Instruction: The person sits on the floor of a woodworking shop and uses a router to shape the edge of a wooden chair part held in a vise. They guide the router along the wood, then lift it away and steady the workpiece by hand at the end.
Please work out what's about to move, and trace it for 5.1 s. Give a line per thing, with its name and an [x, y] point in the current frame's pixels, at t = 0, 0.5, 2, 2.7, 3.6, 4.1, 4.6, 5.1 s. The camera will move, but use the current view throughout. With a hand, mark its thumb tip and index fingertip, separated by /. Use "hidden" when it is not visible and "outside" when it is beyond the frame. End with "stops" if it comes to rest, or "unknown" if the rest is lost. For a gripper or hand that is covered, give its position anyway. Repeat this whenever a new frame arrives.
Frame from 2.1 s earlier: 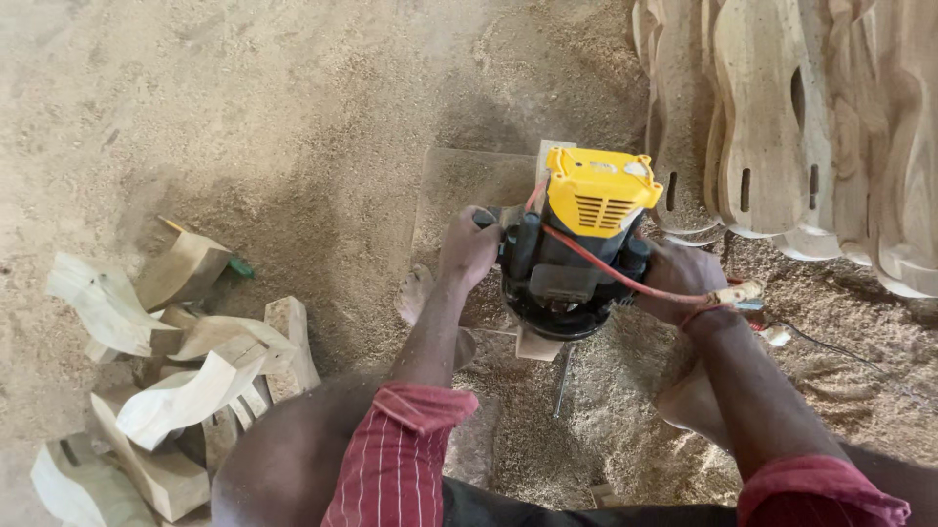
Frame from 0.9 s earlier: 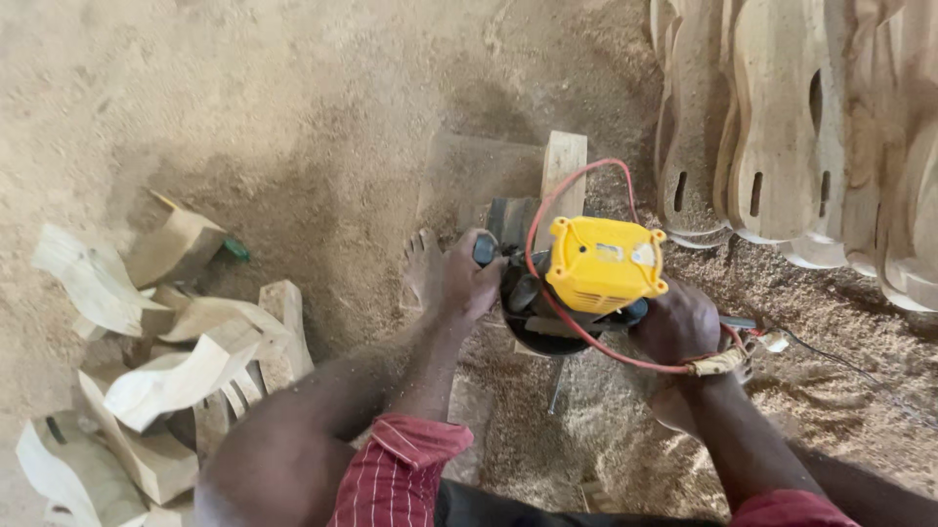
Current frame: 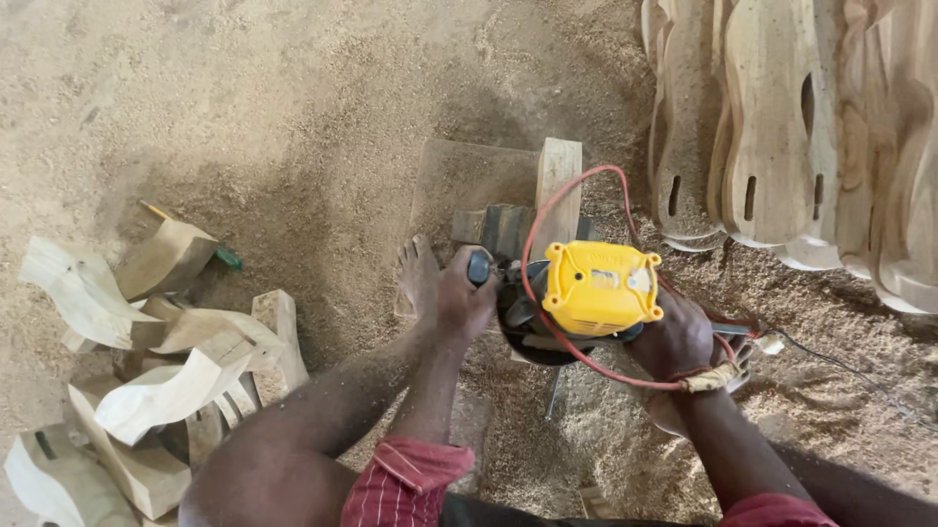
yellow and black router: [582, 300] [579, 248] [583, 271] [586, 241] [585, 257] [589, 254] [589, 275] [591, 241]
left hand: [498, 272]/[495, 263] [494, 232]/[494, 229] [500, 252]/[495, 247] [519, 212]/[500, 223] [502, 235]/[495, 234] [499, 234]/[499, 231] [498, 256]/[490, 245] [509, 212]/[495, 219]
right hand: [618, 306]/[621, 283] [638, 278]/[640, 251] [621, 293]/[630, 265] [651, 277]/[648, 257] [642, 284]/[637, 263] [628, 283]/[638, 254] [631, 293]/[628, 269] [642, 276]/[651, 256]

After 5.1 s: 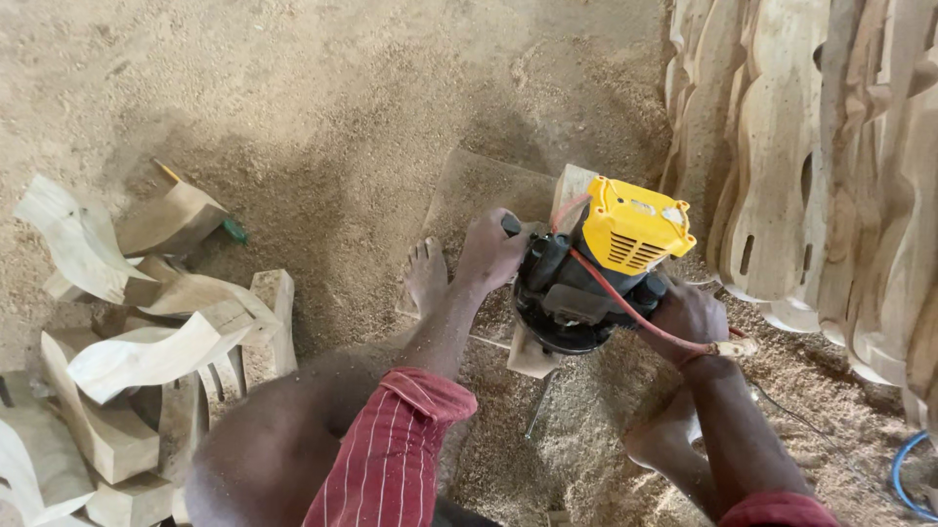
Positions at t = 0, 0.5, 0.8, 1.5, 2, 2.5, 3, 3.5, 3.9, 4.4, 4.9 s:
yellow and black router: [601, 266] [596, 308] [592, 289] [594, 308] [596, 266] [597, 262] [598, 276] [597, 289] [588, 289] [597, 268] [592, 310]
left hand: [531, 227]/[516, 231] [514, 273]/[512, 264] [517, 257]/[511, 253] [512, 272]/[510, 264] [533, 231]/[519, 238] [535, 223]/[518, 230] [521, 239]/[514, 239] [512, 257]/[511, 251] [514, 253]/[508, 238] [535, 229]/[516, 232] [516, 267]/[510, 265]
right hand: [642, 307]/[652, 289] [625, 320]/[632, 303] [638, 317]/[634, 309] [629, 327]/[632, 303] [634, 300]/[647, 285] [650, 301]/[652, 270] [632, 312]/[640, 287] [633, 312]/[632, 299] [625, 324]/[634, 301] [636, 300]/[641, 272] [621, 316]/[635, 319]

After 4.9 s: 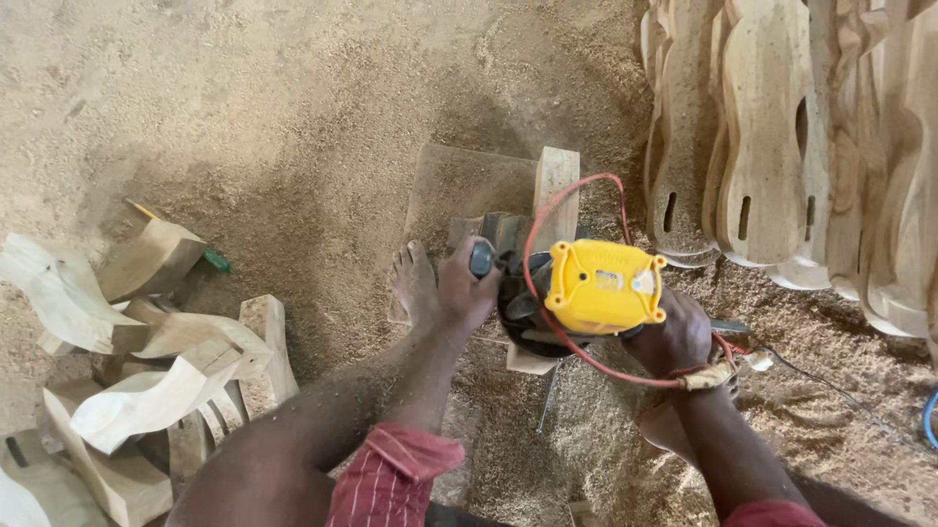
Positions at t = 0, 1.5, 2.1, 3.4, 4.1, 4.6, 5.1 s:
yellow and black router: [583, 297] [580, 276] [588, 255] [576, 322] [578, 306] [630, 298] [792, 327]
left hand: [497, 262]/[492, 261] [496, 245]/[487, 233] [501, 227]/[495, 227] [489, 288]/[484, 280] [492, 275]/[486, 266] [514, 270]/[509, 252] [599, 293]/[580, 256]
right hand: [615, 300]/[631, 301] [624, 288]/[624, 285] [626, 290]/[628, 262] [630, 342]/[619, 317] [631, 333]/[624, 298] [685, 332]/[678, 291] [807, 368]/[821, 301]

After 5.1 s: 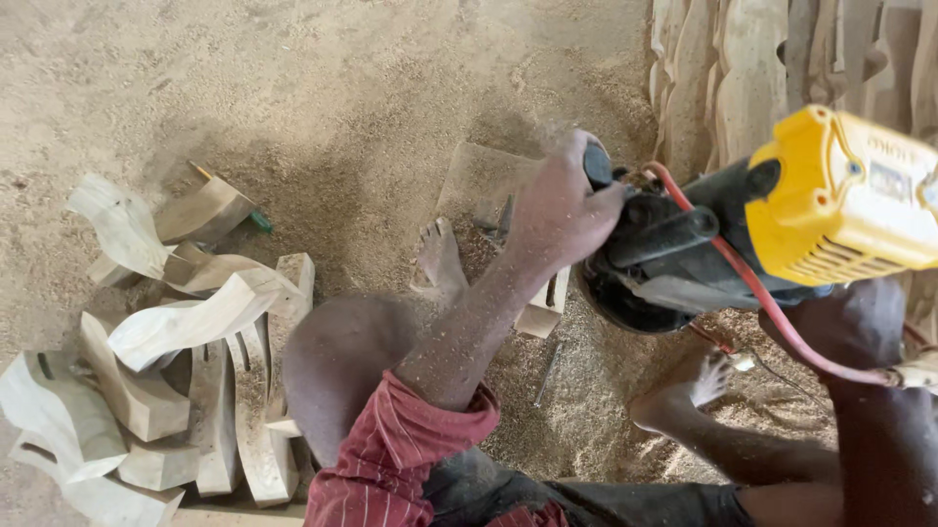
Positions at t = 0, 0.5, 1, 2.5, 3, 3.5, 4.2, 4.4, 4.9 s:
yellow and black router: [747, 227] [710, 283] [651, 331] [724, 368] [730, 375] stops
thin metal rod: [545, 375] [545, 375] [545, 375] [545, 375] [545, 375] [545, 375] [539, 394] [541, 387] [560, 363]
left hand: [610, 191]/[597, 168] [640, 236]/[613, 209] [612, 273]/[600, 290] [660, 350]/[646, 354] [539, 252]/[503, 234] [578, 253]/[537, 214] [572, 251]/[543, 209] [571, 252]/[541, 210] [572, 244]/[541, 204]
right hand: [764, 286]/[773, 229] [731, 338]/[718, 309] [688, 398]/[692, 366] [751, 416]/[739, 405] [751, 416]/[744, 412] [753, 396]/[757, 395] [539, 392]/[565, 410] [533, 370]/[540, 387] [551, 355]/[548, 372]

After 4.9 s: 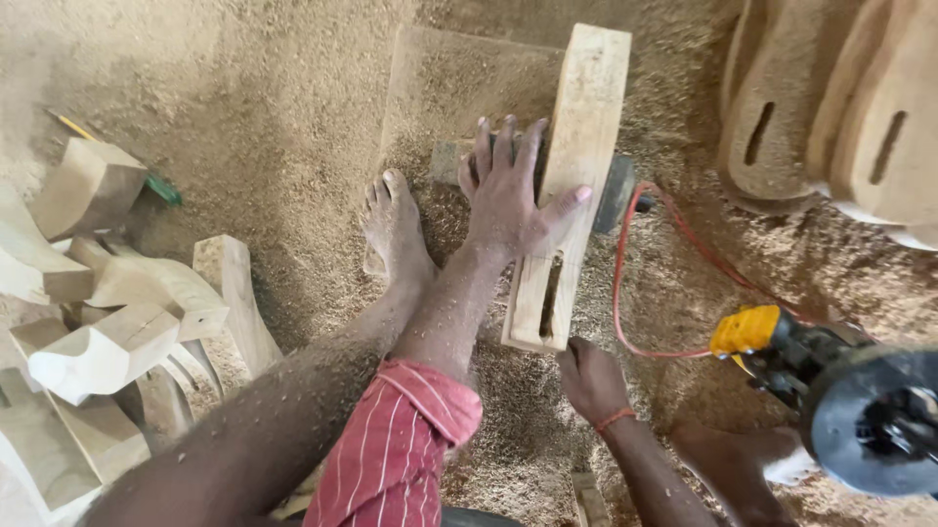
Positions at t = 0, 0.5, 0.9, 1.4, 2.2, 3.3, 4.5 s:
thin metal rod: [573, 354] [648, 281] [644, 232] hidden hidden [647, 216] [646, 213]
left hand: [587, 194]/[534, 119] [615, 198]/[532, 129] [609, 198]/[526, 125] [612, 181]/[514, 101] [610, 171]/[512, 92] [619, 181]/[537, 111] [629, 178]/[546, 109]
right hand: [560, 343]/[558, 359] [647, 299]/[636, 309] [640, 231]/[633, 237] [595, 173]/[592, 207] [508, 121]/[492, 137] [645, 217]/[629, 214] [638, 188]/[636, 214]

